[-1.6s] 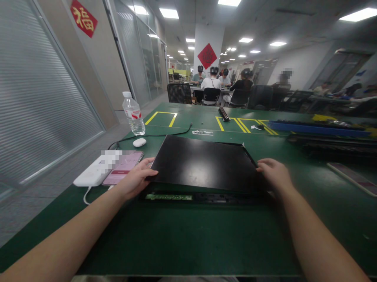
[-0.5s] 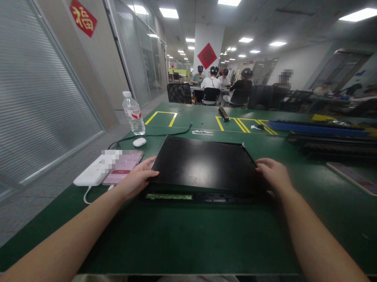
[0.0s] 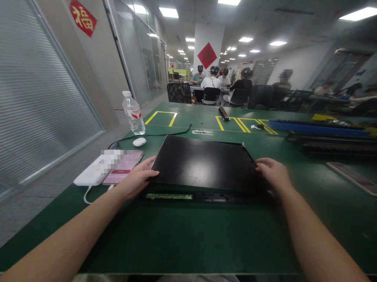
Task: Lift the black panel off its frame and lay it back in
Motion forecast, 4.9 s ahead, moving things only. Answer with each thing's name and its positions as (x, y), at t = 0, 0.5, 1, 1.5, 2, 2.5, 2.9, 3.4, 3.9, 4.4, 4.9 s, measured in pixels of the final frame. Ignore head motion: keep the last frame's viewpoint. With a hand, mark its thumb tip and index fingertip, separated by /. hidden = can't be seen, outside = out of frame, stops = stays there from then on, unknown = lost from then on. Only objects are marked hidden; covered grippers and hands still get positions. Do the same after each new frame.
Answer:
left hand: (162, 173)/(165, 157) (162, 173)/(164, 156) (161, 171)/(164, 157) (163, 173)/(163, 158) (164, 174)/(163, 158) (162, 167)/(162, 157) (162, 168)/(162, 157) (163, 175)/(161, 166) stops

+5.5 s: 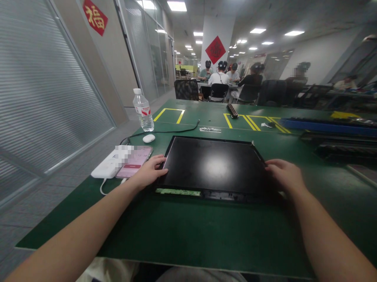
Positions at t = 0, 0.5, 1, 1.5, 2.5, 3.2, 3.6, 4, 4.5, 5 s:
left hand: (171, 170)/(170, 162) (170, 171)/(170, 162) (170, 171)/(170, 157) (168, 185)/(173, 167) (168, 184)/(178, 174) (167, 171)/(167, 154) (166, 171)/(169, 165) (165, 168)/(170, 158) (163, 166)/(168, 156) (166, 163)/(168, 153)

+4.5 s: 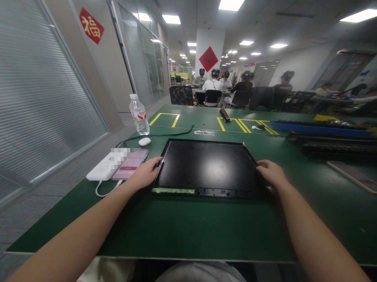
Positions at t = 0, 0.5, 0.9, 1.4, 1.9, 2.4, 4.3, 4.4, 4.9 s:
flat black display panel: (207, 164) (207, 161) (207, 161) (205, 162) (205, 160) (206, 157) (287, 148) (288, 148) (282, 151)
left hand: (159, 167)/(164, 158) (162, 163)/(164, 154) (164, 165)/(161, 154) (169, 170)/(166, 155) (169, 166)/(168, 154) (170, 163)/(168, 147) (164, 172)/(169, 164) stops
right hand: (258, 168)/(256, 165) (257, 168)/(256, 165) (258, 167)/(255, 164) (259, 167)/(256, 166) (258, 167)/(255, 165) (254, 163)/(253, 158) (306, 160)/(317, 160) (305, 160)/(316, 160) (299, 163)/(307, 162)

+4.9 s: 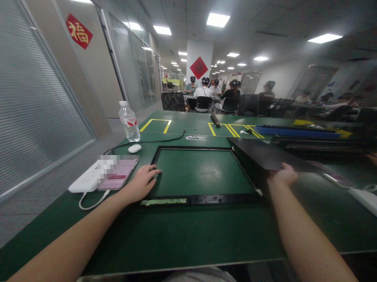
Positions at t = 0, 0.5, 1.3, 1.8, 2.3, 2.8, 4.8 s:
flat black display panel: (266, 154) (265, 155) (265, 155) (264, 155) (263, 155) (262, 155) (239, 146)
left hand: (156, 179)/(161, 172) (156, 179)/(161, 173) (156, 180)/(160, 172) (155, 179)/(161, 172) (148, 184)/(161, 169) (150, 179)/(158, 169) (150, 164)/(151, 160)
right hand: (280, 164)/(287, 163) (275, 167)/(279, 167) stops

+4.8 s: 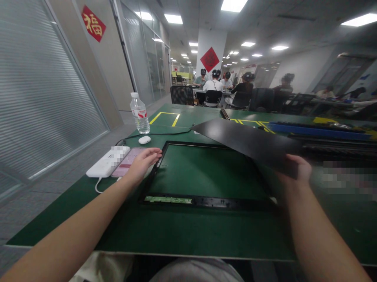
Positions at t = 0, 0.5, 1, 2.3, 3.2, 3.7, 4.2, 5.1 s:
flat black display panel: (250, 142) (219, 154) (204, 153) (204, 160) (206, 164) stops
left hand: (159, 155)/(160, 152) (158, 152)/(165, 151) (153, 154)/(157, 143) (160, 162)/(156, 151) (168, 165)/(160, 156) (169, 167)/(161, 158) (169, 168)/(165, 156) (170, 169)/(165, 155)
right hand: (286, 156)/(286, 153) (273, 160)/(272, 155) (259, 161)/(255, 158) (260, 160)/(257, 158) (259, 160)/(258, 161) (258, 162)/(256, 162) (258, 164)/(256, 164) (257, 165)/(255, 165)

